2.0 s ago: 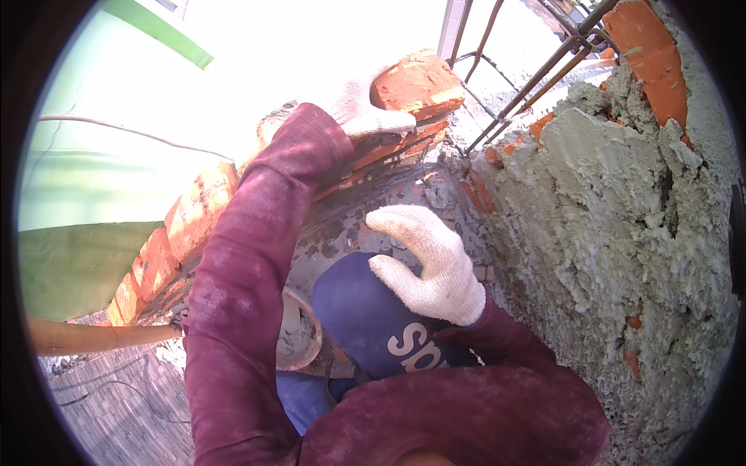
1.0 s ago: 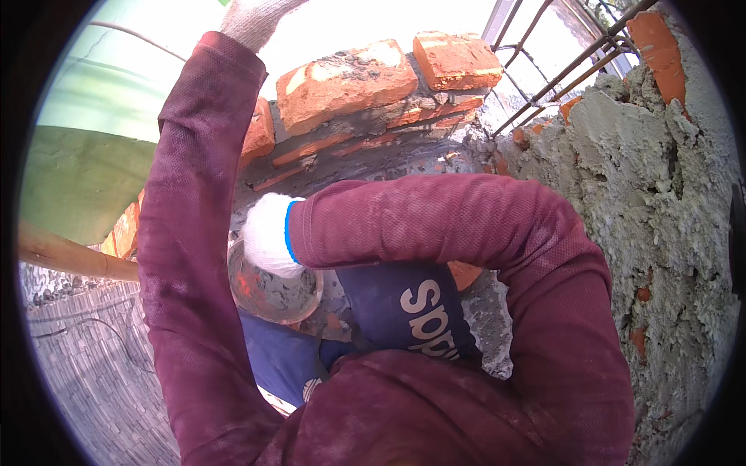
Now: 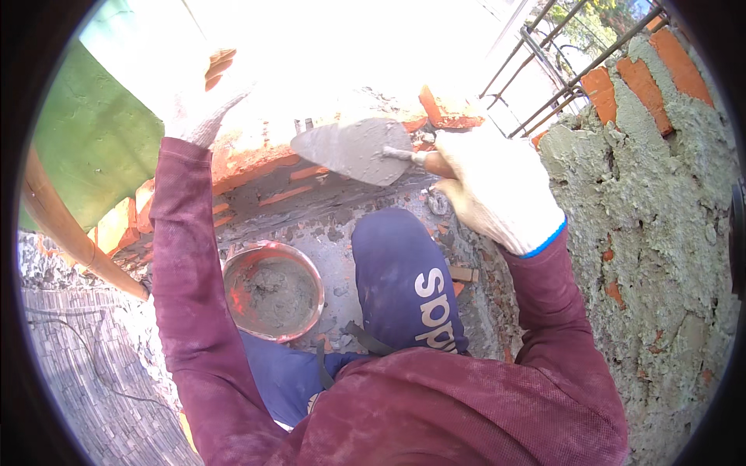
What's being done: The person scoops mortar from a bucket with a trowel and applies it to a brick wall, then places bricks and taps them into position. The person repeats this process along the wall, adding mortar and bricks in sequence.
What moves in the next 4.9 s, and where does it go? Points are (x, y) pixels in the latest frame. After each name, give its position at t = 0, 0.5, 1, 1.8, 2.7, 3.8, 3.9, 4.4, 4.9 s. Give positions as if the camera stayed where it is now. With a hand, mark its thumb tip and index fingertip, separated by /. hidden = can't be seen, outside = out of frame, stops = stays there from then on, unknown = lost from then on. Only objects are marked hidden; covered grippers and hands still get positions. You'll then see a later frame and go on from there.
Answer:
steel trowel with wooden handle: (371, 151) (482, 74) (465, 81) (498, 92) (472, 77) (407, 166) (395, 168) (371, 155) (445, 67)
left hand: (249, 86)/(236, 60) (447, 132)/(428, 90) (443, 130)/(427, 95) (435, 119)/(420, 81) (443, 125)/(430, 89) (221, 124)/(225, 94) (181, 164)/(208, 144) (179, 264)/(184, 246) (230, 302)/(220, 283)
right hand: (453, 174)/(445, 158) (500, 145)/(502, 100) (478, 129)/(475, 96) (492, 119)/(497, 88) (465, 153)/(475, 109) (377, 192)/(379, 194) (361, 201)/(364, 202) (383, 209)/(396, 205) (443, 41)/(444, 38)

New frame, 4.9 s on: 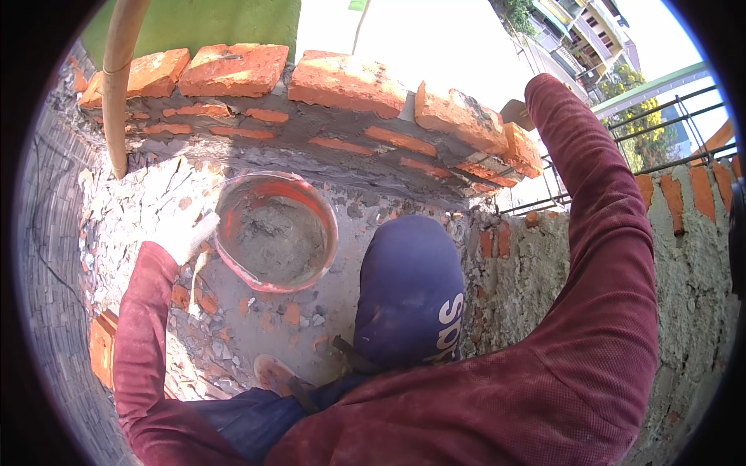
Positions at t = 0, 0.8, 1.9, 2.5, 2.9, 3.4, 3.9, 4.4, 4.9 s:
steel trowel with wooden handle: (516, 114) (323, 153) (308, 259) (269, 223) (275, 194) (327, 187) (321, 266) (309, 259) (320, 271)
orange mortar bucket: (275, 232) (272, 233) (279, 242) (270, 242) (278, 241) (283, 239) (282, 245) (282, 242) (294, 251)
left hand: (209, 227)/(206, 203) (226, 192)/(226, 202) (233, 197)/(231, 188) (232, 175)/(236, 178) (242, 193)/(237, 182) (249, 184)/(255, 182) (239, 245)/(233, 231) (234, 235)/(235, 222) (252, 222)/(257, 216)
right hand: (527, 94)/(527, 92) (403, 141)/(384, 116) (341, 273)/(338, 266) (318, 210)/(309, 205) (328, 189)/(320, 182) (383, 199)/(380, 187) (355, 278)/(355, 275) (346, 232)/(350, 263) (345, 275)/(353, 271)

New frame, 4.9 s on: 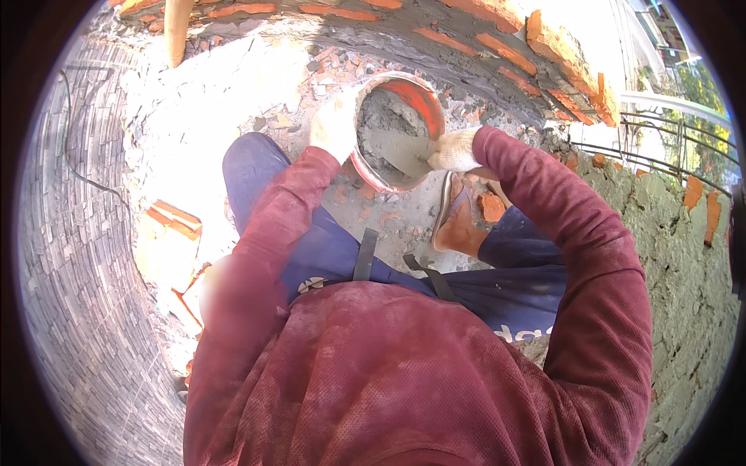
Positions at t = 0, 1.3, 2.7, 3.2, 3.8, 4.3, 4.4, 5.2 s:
steel trowel with wooden handle: (408, 154) (401, 163) (548, 44) (541, 27) (577, 77) (564, 70) (569, 83) (510, 112)
orange mortar bucket: (396, 132) (393, 132) (372, 122) (374, 122) (374, 124) (378, 123) (376, 123) (370, 126)
left hand: (350, 99)/(351, 93) (340, 91)/(355, 87) (300, 91)/(323, 87) (304, 89)/(329, 87) (304, 90)/(327, 87) (309, 86)/(332, 87) (305, 90)/(327, 86) (299, 97)/(324, 93)
right hand: (434, 161)/(438, 159) (438, 190)/(434, 184) (565, 56)/(556, 75) (558, 49)/(561, 64) (591, 91)/(580, 102) (573, 99)/(577, 108) (569, 116)/(573, 122) (519, 154)/(531, 151)

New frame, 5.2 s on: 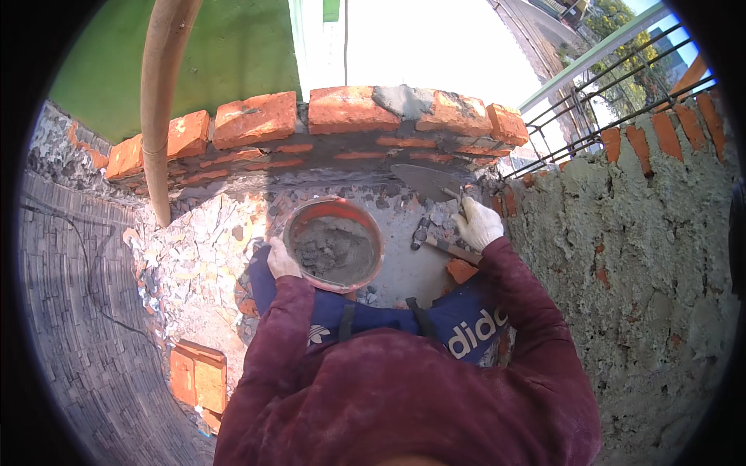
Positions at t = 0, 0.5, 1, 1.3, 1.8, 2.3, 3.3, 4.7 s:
steel trowel with wooden handle: (434, 185) (421, 70) (434, 139) (396, 219) (372, 263) (388, 230) (517, 139) (491, 138)
orange mortar bucket: (332, 245) (337, 240) (353, 241) (357, 242) (360, 244) (340, 237) (330, 236) (323, 238)
left hand: (270, 238)/(288, 229) (277, 232)/(291, 223) (310, 207)/(321, 204) (320, 196)/(330, 197) (327, 202)/(338, 200) (283, 209)/(301, 204) (268, 217)/(288, 210) (261, 224)/(282, 213)
right hand: (456, 217)/(465, 209) (438, 62)/(437, 61) (486, 171)/(483, 154) (424, 237)/(423, 230) (398, 281)/(395, 275) (441, 258)/(437, 253) (533, 146)/(523, 158) (504, 146)/(503, 158)

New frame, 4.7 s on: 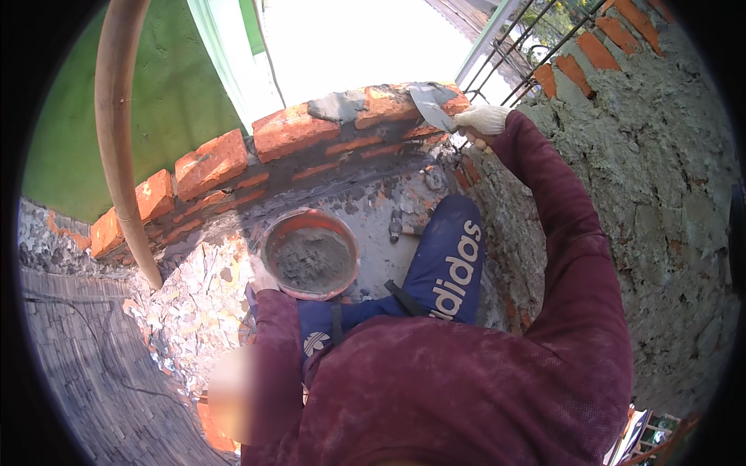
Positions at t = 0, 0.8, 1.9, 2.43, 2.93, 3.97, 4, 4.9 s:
steel trowel with wooden handle: (437, 114) (430, 134) (451, 47) (420, 62) (388, 190) (347, 256) (338, 252) (278, 140)
orange mortar bucket: (310, 255) (313, 252) (314, 255) (317, 253) (333, 248) (314, 256) (311, 259) (319, 251)
left hand: (249, 257)/(266, 243) (257, 240)/(279, 226) (252, 254)/(269, 245) (258, 252)/(273, 242) (282, 233)/(291, 227) (265, 281)/(275, 269) (263, 284)/(275, 271) (267, 274)/(284, 266)
right hand: (451, 117)/(455, 130) (422, 152)/(421, 158) (483, 62)/(481, 56) (444, 51)/(442, 51) (427, 178)/(424, 169) (392, 262)/(389, 258) (392, 255)/(391, 251) (296, 135)/(300, 150)

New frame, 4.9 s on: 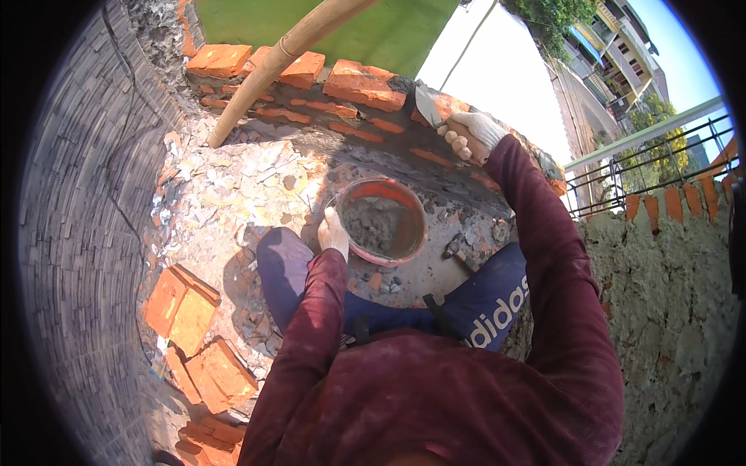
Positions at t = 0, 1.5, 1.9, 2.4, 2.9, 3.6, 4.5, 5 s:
steel trowel with wooden handle: (434, 112) (468, 132) (391, 193) (374, 217) (395, 200) (468, 95) (452, 116) (459, 117)
orange mortar bucket: (379, 221) (370, 209) (357, 209) (354, 209) (328, 215) (331, 206) (340, 201) (341, 201)
left hand: (323, 208)/(336, 214) (328, 172)/(333, 183) (320, 188)/(315, 186) (316, 178)/(309, 170) (289, 180)/(285, 175) (291, 160)/(281, 150) (298, 152)/(286, 143) (302, 156)/(283, 146)
right hand: (450, 119)/(444, 132) (492, 162)/(496, 152) (430, 199)/(427, 191) (401, 221)/(398, 217) (425, 208)/(431, 209) (489, 123)/(487, 123) (475, 121)/(474, 139) (483, 117)/(490, 130)

